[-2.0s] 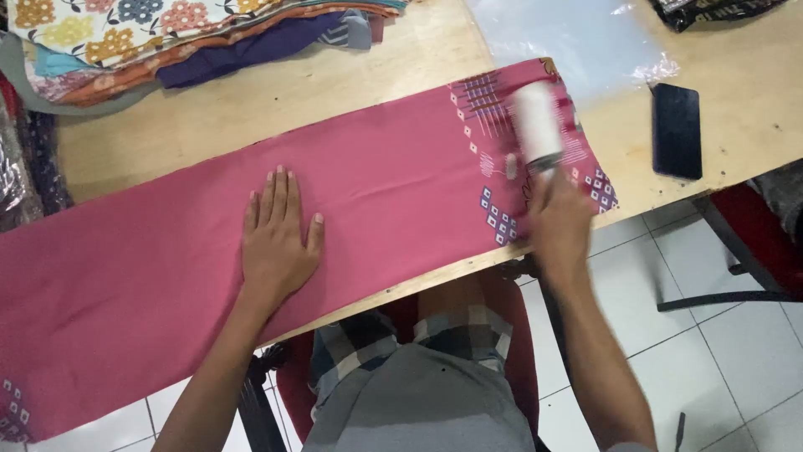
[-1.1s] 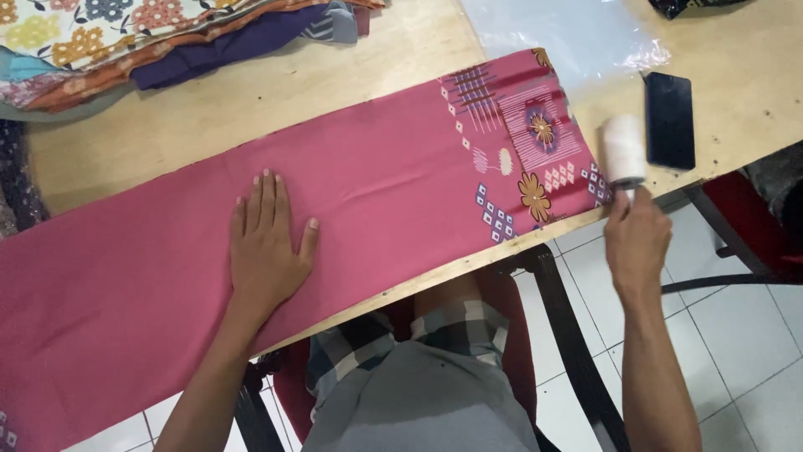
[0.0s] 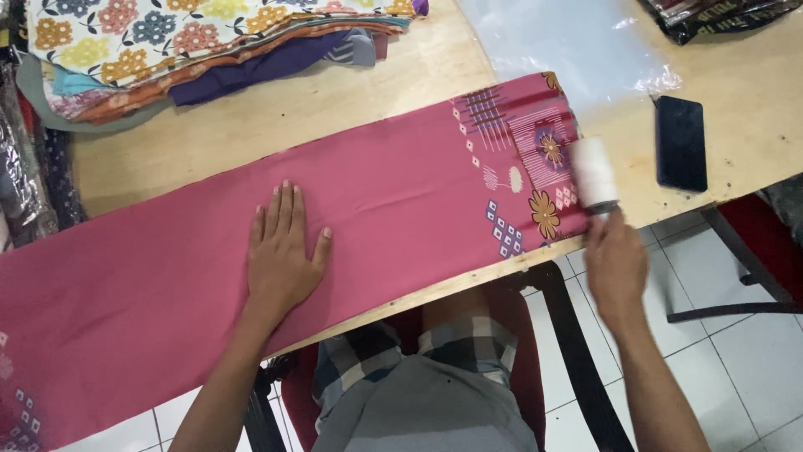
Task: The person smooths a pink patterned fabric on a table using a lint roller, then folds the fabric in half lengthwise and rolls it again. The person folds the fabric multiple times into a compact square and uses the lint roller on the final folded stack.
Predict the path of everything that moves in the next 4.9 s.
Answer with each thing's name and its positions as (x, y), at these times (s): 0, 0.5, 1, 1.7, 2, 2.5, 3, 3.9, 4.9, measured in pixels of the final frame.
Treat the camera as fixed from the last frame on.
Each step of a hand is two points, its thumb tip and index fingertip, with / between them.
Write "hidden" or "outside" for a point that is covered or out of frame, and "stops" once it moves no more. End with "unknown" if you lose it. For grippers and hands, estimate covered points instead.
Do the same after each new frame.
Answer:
white lint roller: (596, 185) (467, 233) (542, 200) (459, 170) (411, 182) (589, 93) (611, 64) (598, 52) (598, 52)
left hand: (329, 231)/(300, 193) (329, 231)/(299, 193) (329, 232)/(299, 193) (371, 229)/(343, 186) (363, 212)/(324, 172) (365, 210)/(322, 171) (366, 211)/(323, 172) (467, 120)/(456, 90) unknown
right hand: (601, 220)/(609, 223) (488, 282)/(497, 266) (550, 241)/(563, 232) (474, 224)/(488, 207) (432, 221)/(442, 198) (593, 126)/(601, 129) (615, 99)/(623, 97) (576, 198)/(607, 198) unknown

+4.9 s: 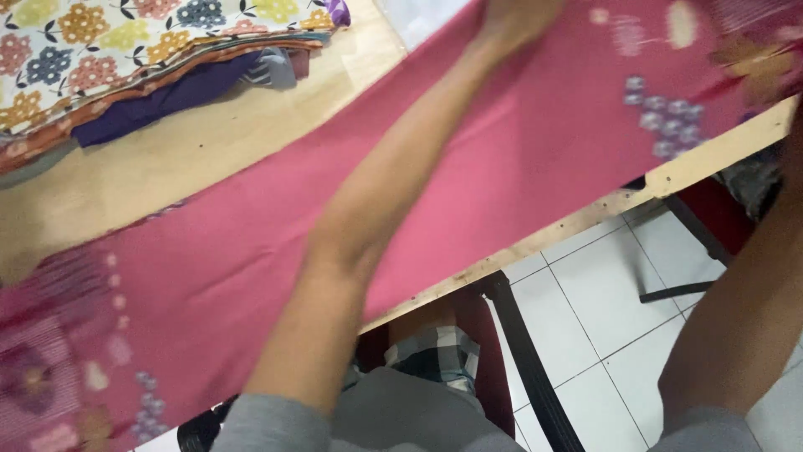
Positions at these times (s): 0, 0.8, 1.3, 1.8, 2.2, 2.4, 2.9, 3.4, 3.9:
white lint roller: (529, 48) (529, 48) (529, 48) (529, 48) (529, 48) (526, 27) outside outside (417, 39)
pink patterned fabric: hidden hidden hidden (379, 227) (348, 231) (366, 230) (376, 231) (380, 232) (373, 227)

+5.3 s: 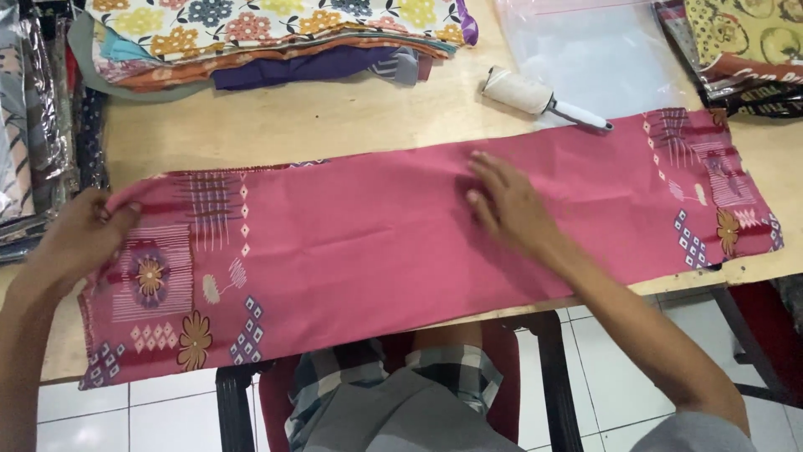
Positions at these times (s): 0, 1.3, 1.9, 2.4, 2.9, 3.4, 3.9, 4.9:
left hand: (141, 209)/(131, 221) (102, 294)/(77, 272) (394, 178)/(388, 146) (393, 183)/(388, 181) (424, 180)/(411, 139) (414, 176)/(414, 149) (422, 167)/(415, 158) (417, 156)/(428, 134)
right hand: (473, 193)/(469, 164) (369, 306)/(354, 270) (460, 155)/(465, 149) (472, 182)/(480, 176) (460, 166)/(462, 148) (461, 145)/(463, 136) (454, 143)/(461, 144) (479, 144)/(503, 147)

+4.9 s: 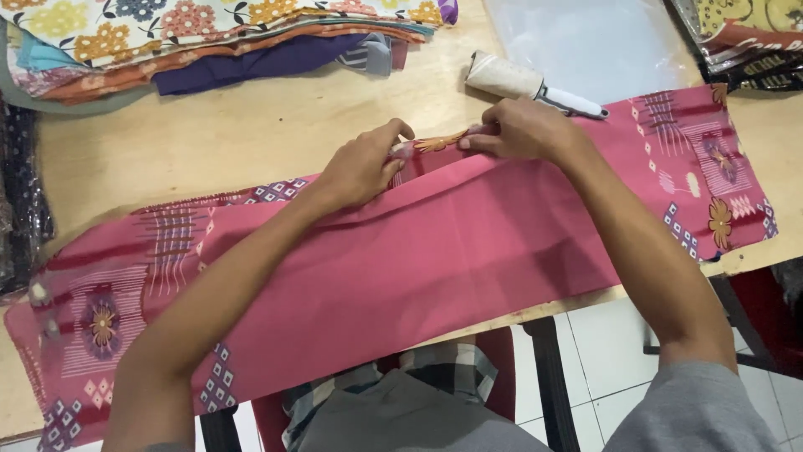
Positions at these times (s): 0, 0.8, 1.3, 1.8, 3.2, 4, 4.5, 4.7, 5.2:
white lint roller: (522, 84) (522, 84) (522, 84) (522, 84) (522, 84) (616, 40) (717, 74) (733, 76) (711, 65)
pink patterned fabric: (404, 246) (414, 242) (416, 245) (419, 261) (420, 250) stops
left hand: (398, 163)/(409, 138) (569, 147)/(532, 129) (555, 157)/(584, 111) (550, 194)/(587, 180) (533, 135)/(553, 115) (510, 147)/(492, 125) (505, 130)/(486, 123) (484, 150)/(485, 129) (446, 226)/(442, 171)
right hand: (466, 145)/(493, 145) (663, 97)/(658, 94) (702, 92)/(704, 86) (700, 114)/(725, 79) (656, 72)/(654, 58) (641, 84)/(648, 89) (724, 122)/(733, 124) (736, 125)/(744, 127) (726, 113)/(736, 119)

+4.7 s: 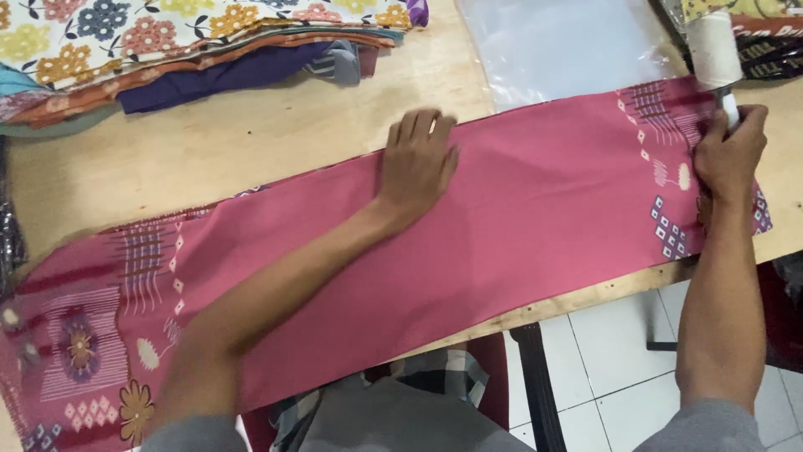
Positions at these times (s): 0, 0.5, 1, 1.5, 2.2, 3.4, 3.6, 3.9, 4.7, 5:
white lint roller: (716, 60) (688, 52) (473, 139) (486, 138) (366, 94) (374, 92) stops
pink patterned fabric: (401, 247) (401, 247) (390, 245) (384, 242) (392, 243) (372, 257) (373, 257) (371, 259) (361, 269) (360, 268)
left hand: (453, 150)/(453, 129) (417, 231)/(411, 174) (146, 250)/(122, 220) (80, 227)/(71, 227) (36, 284)/(8, 278) (168, 205)/(164, 208) (163, 206)/(160, 196) (188, 212)/(186, 208) (157, 216)/(168, 192) (177, 206)/(176, 211)
right hand: (723, 111)/(732, 113) (708, 101)/(720, 106) (514, 171)/(527, 166) (522, 169)/(535, 169) (421, 98)/(430, 89) (466, 119)/(477, 128) (466, 121)/(470, 124) (449, 138)/(448, 133) (459, 130)/(454, 125) (448, 129)/(457, 135)

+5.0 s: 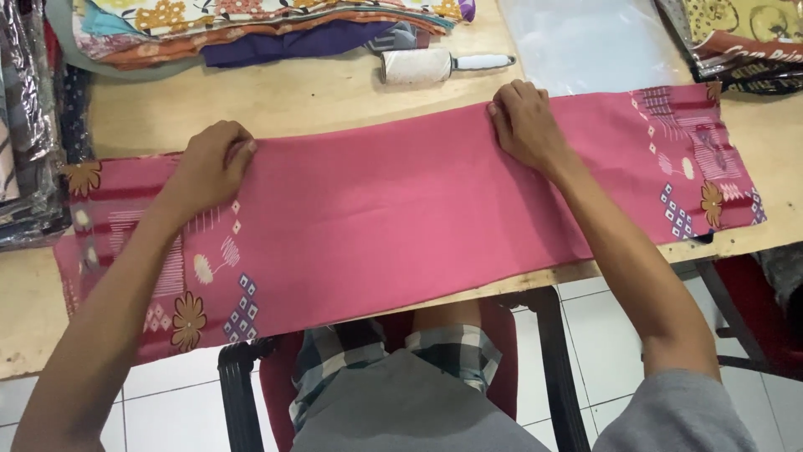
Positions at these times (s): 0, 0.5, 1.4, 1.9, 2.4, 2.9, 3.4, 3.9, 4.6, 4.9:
stack of plastic-wrapped fabrics: (31, 126) (31, 126) (31, 126) (31, 126) (31, 126) outside (6, 123) (15, 137) stops
left hand: (253, 147)/(249, 152) (243, 147)/(237, 137) (242, 202)/(233, 160) (104, 233)/(81, 233) (109, 218)/(52, 241) (63, 188)/outside (23, 204)/outside (97, 234)/(83, 247) (110, 300)/(63, 305) (105, 311)/(71, 315)
right hand: (495, 105)/(501, 113) (504, 112)/(503, 94) (497, 146)/(509, 108) (505, 147)/(511, 111) (439, 175)/(439, 139) stops

